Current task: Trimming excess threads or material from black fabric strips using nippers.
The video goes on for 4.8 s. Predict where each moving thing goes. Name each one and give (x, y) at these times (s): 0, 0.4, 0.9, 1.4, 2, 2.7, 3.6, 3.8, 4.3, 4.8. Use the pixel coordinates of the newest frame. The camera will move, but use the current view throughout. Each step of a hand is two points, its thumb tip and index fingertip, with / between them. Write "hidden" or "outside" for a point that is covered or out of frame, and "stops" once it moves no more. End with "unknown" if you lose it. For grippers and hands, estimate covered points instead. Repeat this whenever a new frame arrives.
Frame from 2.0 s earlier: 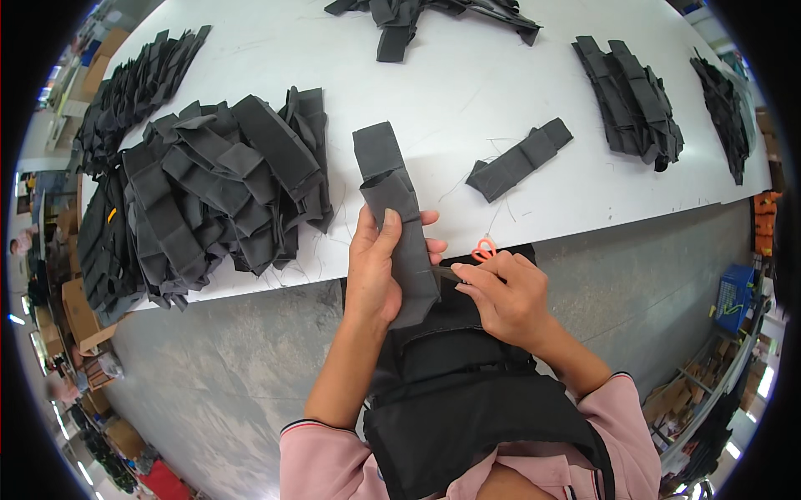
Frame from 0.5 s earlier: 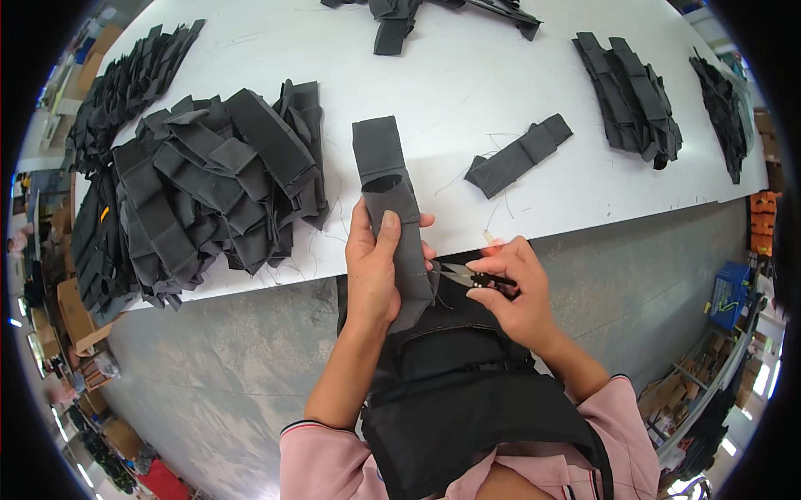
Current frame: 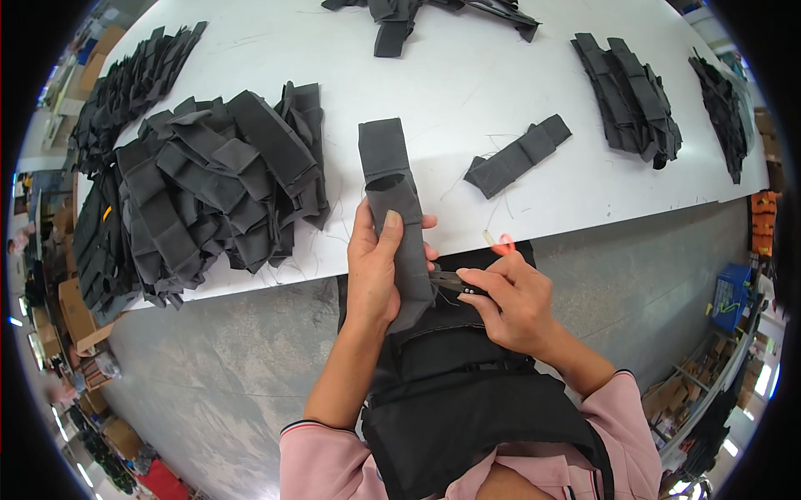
black fabric strip: (398, 224) (406, 226) (401, 224) (424, 241) (442, 257) (428, 252) (429, 242) (430, 243) (433, 250) (429, 253)
thread nippers with orange loop: (461, 285) (463, 284) (439, 287) (470, 279) (496, 196) (472, 194) (492, 244) (488, 253) (479, 250) (474, 242)
left hand: (394, 210)/(397, 194) (402, 210)/(405, 195) (391, 210)/(405, 203) (413, 235)/(403, 207) (429, 265)/(407, 251) (452, 263)/(434, 228) (441, 262)/(437, 230) (441, 265)/(437, 232) (443, 272)/(441, 238) (443, 276)/(435, 239)
right hand: (468, 295)/(467, 272) (471, 294)/(468, 275) (448, 297)/(444, 280) (458, 274)/(456, 235) (470, 193)/(466, 202) (462, 206)/(469, 193) (487, 253)/(494, 236) (481, 263)/(490, 246) (477, 260)/(484, 243) (467, 250)/(474, 235)

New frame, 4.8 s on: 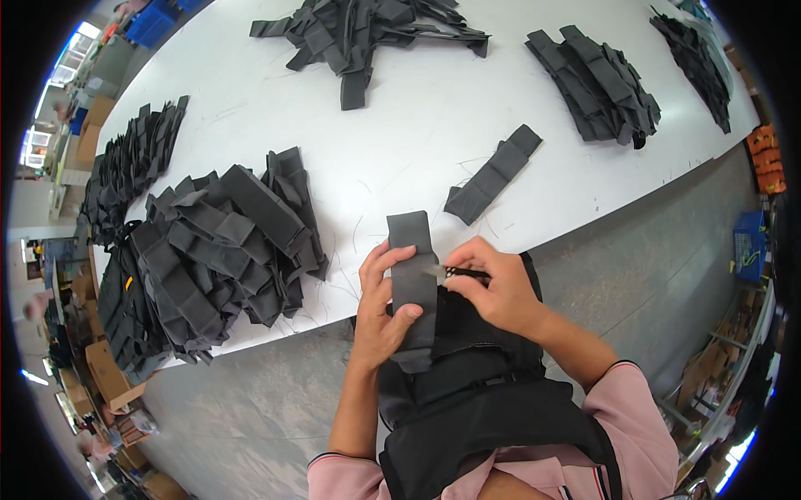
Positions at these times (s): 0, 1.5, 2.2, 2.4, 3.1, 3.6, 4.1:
thread nippers with orange loop: (456, 271) (454, 274) (454, 272) (443, 278) (454, 274) (460, 277) (462, 295)
left hand: (428, 308)/(421, 274) (423, 281)/(423, 270) (431, 290)/(423, 289) (432, 299)/(424, 297) (440, 313)/(431, 305) (432, 306)/(427, 300) (426, 298)/(429, 285)
right hand: (450, 280)/(455, 265) (455, 281)/(456, 261) (451, 282)/(453, 259) (457, 284)/(451, 266) (456, 285)/(449, 270) (461, 287)/(458, 270) (443, 305)/(433, 277)

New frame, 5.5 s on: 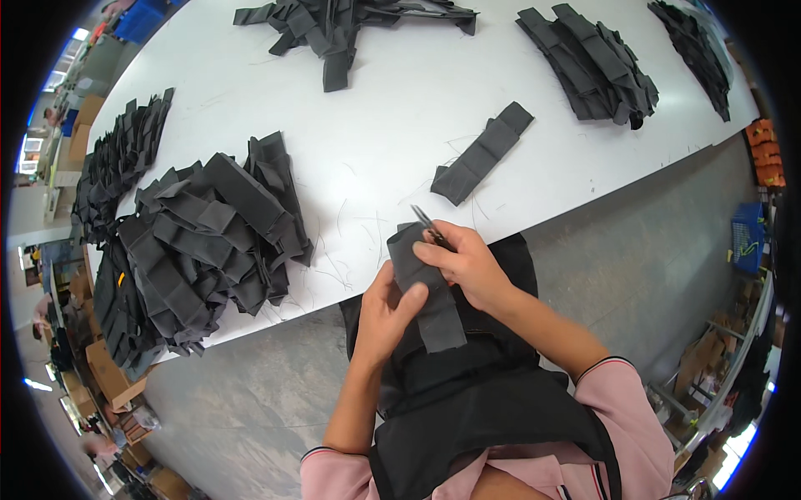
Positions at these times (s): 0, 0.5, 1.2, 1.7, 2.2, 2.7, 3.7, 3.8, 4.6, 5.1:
black fabric strip: (422, 278) (407, 277) (407, 277) (407, 275) (404, 278) (406, 281) (411, 286) stops
thread nippers with orange loop: (433, 229) (464, 280) (454, 285) (444, 288) (452, 284) (443, 284) (436, 292) stops
left hand: (415, 272)/(425, 260) (387, 253)/(399, 249) (388, 254)/(400, 249) (393, 258)/(405, 254) (391, 255)/(403, 254) (394, 258)/(404, 273) (401, 260)/(415, 263) (404, 260)/(417, 263) stops
right hand: (418, 244)/(422, 252) (463, 290)/(461, 269) (455, 293)/(454, 273) (451, 299)/(449, 283) (454, 295)/(456, 277) (443, 297)/(446, 280) (449, 300)/(444, 285) (447, 300)/(444, 284) (452, 304)/(447, 288) (445, 309)/(444, 288)

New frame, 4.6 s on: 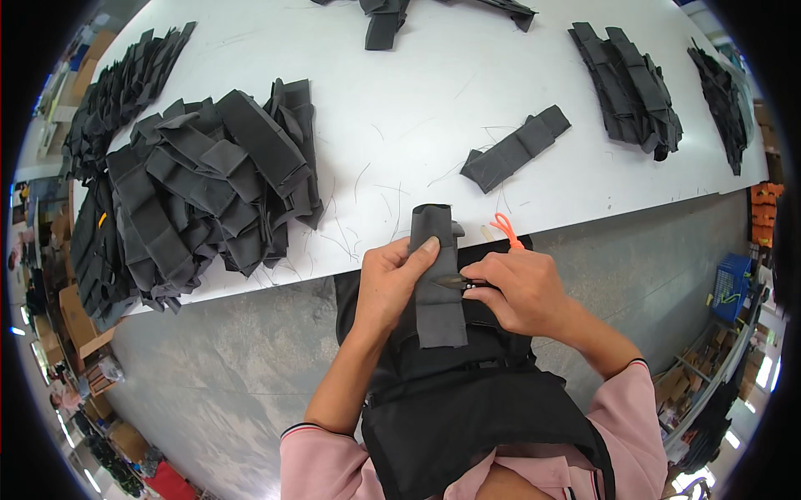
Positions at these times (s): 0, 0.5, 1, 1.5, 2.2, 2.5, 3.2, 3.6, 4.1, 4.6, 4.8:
black fabric strip: (438, 269) (436, 270) (432, 269) (370, 218) hidden hidden hidden hidden hidden hidden hidden
thread nippers with orange loop: (464, 282) (459, 282) (478, 273) (514, 231) (536, 133) (552, 156) (482, 184) (464, 196) (465, 237) (463, 245) (488, 267)
black fabric strip: (516, 149) (516, 149) (516, 149) (516, 149) (503, 150) (508, 159) (444, 184) (431, 219) (427, 247) (428, 274) (433, 279)
left hand: (433, 240)/(442, 247) (434, 241)/(443, 246) (426, 242)/(436, 248) (304, 232)/(336, 231) (256, 197)/(239, 154) (489, 198)/(483, 136) (425, 199)/(424, 176) (406, 206)/(418, 208) (403, 209)/(425, 219) (418, 221)/(436, 237) (426, 228)/(443, 243)
right hand: (471, 293)/(471, 276) (463, 297)/(467, 275) (482, 288)/(478, 275) (496, 231)/(487, 233) (522, 144)/(537, 140) (526, 155)/(534, 155) (476, 195)/(472, 166) (465, 220)/(450, 197) (473, 246)/(468, 219) (498, 251)/(479, 235) (489, 282)/(475, 257)

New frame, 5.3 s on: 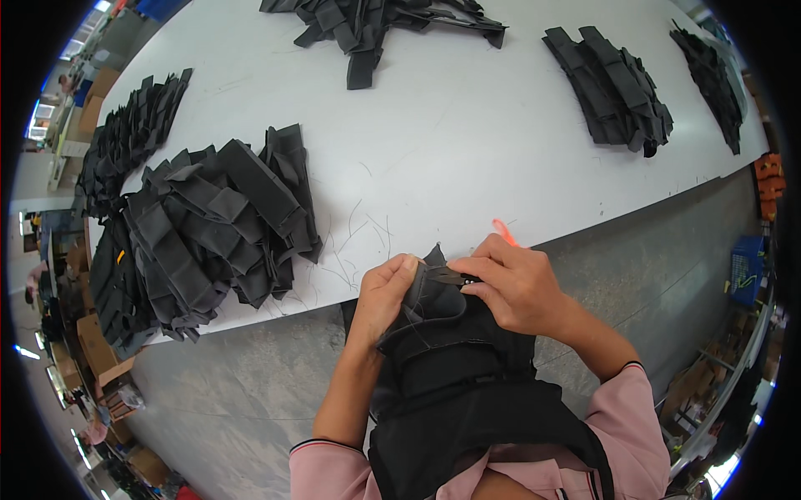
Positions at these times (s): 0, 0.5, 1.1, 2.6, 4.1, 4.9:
thread nippers with orange loop: (458, 279) (457, 278) (448, 284) (437, 301) (441, 304) (448, 302)
black fabric strip: (425, 302) (430, 301) (429, 287) (420, 322) (427, 324) (428, 323)
left hand: (411, 256)/(429, 269) (415, 257)/(433, 273) (413, 256)/(415, 266) (429, 273)/(442, 287) (439, 274)/(451, 293) (437, 276)/(446, 294)
right hand: (471, 287)/(460, 265) (466, 291)/(457, 271) (466, 296)/(456, 272) (468, 296)/(449, 293) (467, 305)/(453, 298) (465, 303)/(450, 294)

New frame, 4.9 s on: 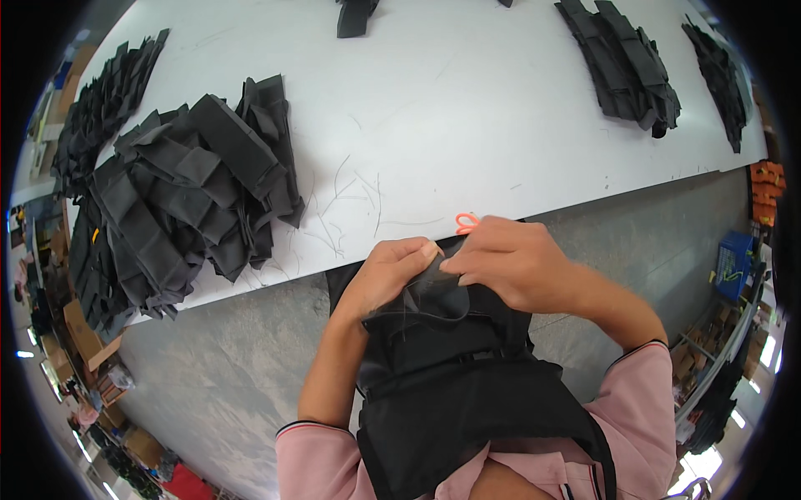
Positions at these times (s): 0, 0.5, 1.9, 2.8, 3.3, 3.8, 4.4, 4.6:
thread nippers with orange loop: (448, 275) (486, 260) (447, 242) (448, 286) (442, 283) (449, 254) (439, 252) (433, 251)
black fabric strip: (425, 297) (448, 230) (390, 198) (388, 201) (388, 199) (383, 198) (392, 201) (390, 201)
left hand: (433, 244)/(443, 265) (441, 284)/(447, 231) (393, 217)/(415, 202) (365, 206)/(405, 193) (363, 207)/(403, 188) (371, 215)/(400, 190) (378, 217)/(406, 192) (376, 218)/(404, 193)
right hand: (467, 276)/(452, 266) (474, 245)/(470, 237) (437, 251)/(440, 229) (450, 294)/(456, 276) (442, 291)/(444, 274) (451, 262)/(456, 242) (443, 263)/(448, 244) (439, 261)/(442, 243)

